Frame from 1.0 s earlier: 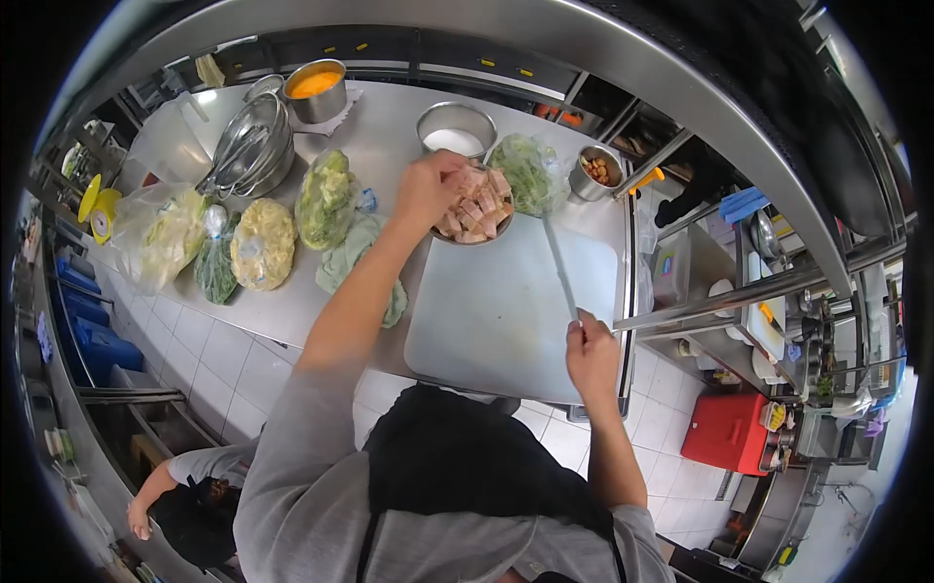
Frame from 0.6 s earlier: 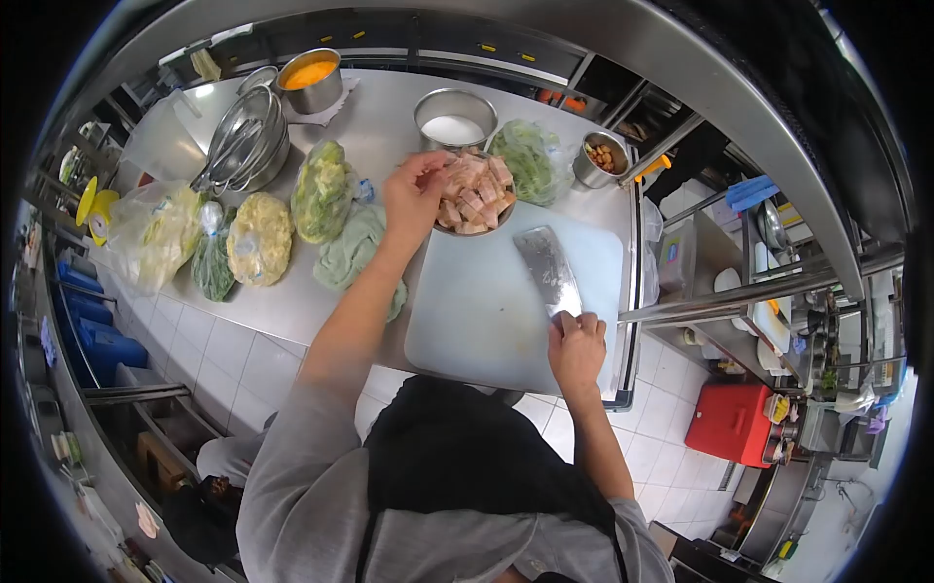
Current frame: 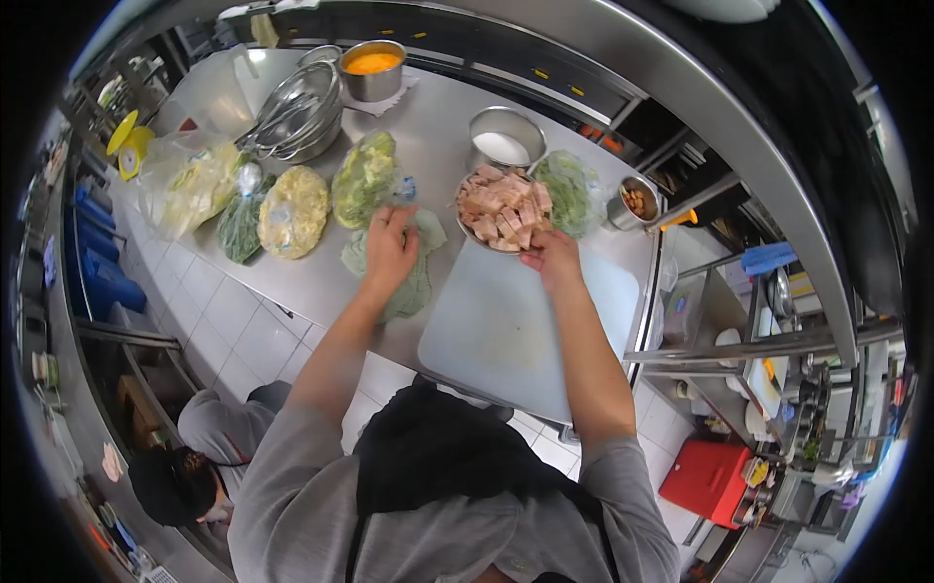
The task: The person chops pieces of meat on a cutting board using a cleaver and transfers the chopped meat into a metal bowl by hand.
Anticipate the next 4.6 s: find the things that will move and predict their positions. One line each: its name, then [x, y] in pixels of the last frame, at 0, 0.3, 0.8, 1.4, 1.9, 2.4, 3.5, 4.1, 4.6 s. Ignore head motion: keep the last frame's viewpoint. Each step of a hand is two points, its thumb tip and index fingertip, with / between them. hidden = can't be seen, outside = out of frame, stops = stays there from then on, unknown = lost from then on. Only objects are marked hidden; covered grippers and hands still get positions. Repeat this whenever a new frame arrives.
metal bowl of chopped meat: [504, 208] [482, 202] [419, 98] [414, 113] stops
left hand: [410, 228]/[413, 208] [405, 239]/[406, 223] [405, 242]/[407, 224] [406, 242]/[406, 223] [406, 227]/[402, 219] [431, 246]/[417, 219] [672, 438]/[670, 426] [606, 463]/[595, 468] [654, 345]/[649, 346]
right hand: [532, 234]/[534, 232] [514, 232]/[518, 228] [454, 124]/[453, 122] [430, 129]/[435, 132] [414, 223]/[416, 221] [588, 406]/[580, 395] [618, 536]/[615, 538] [739, 422]/[732, 422] [744, 361]/[740, 353]

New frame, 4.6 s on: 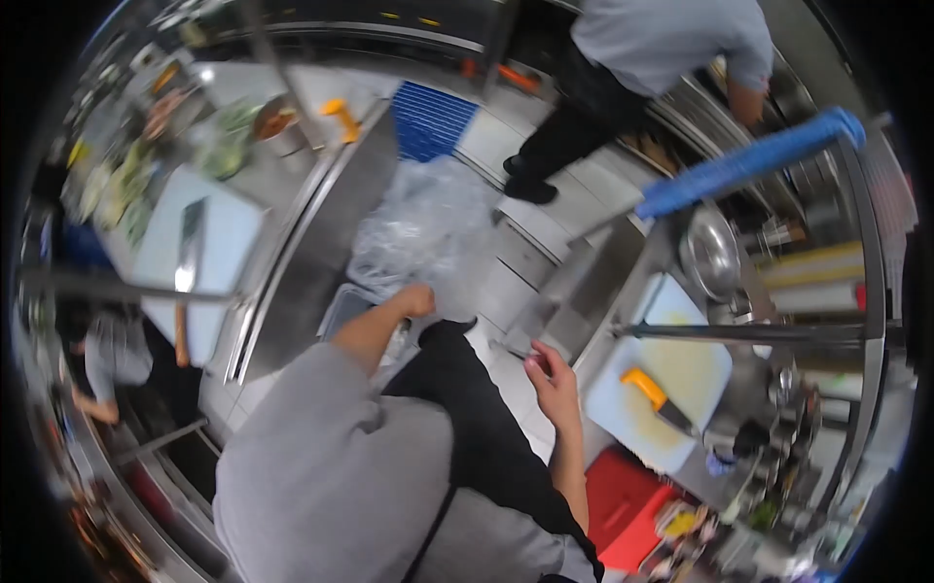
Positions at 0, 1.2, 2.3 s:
left hand: [431, 307]/[428, 308] [526, 117]/[524, 117] [236, 50]/[230, 56]
right hand: [530, 361]/[534, 343] [649, 103]/[639, 108] outside

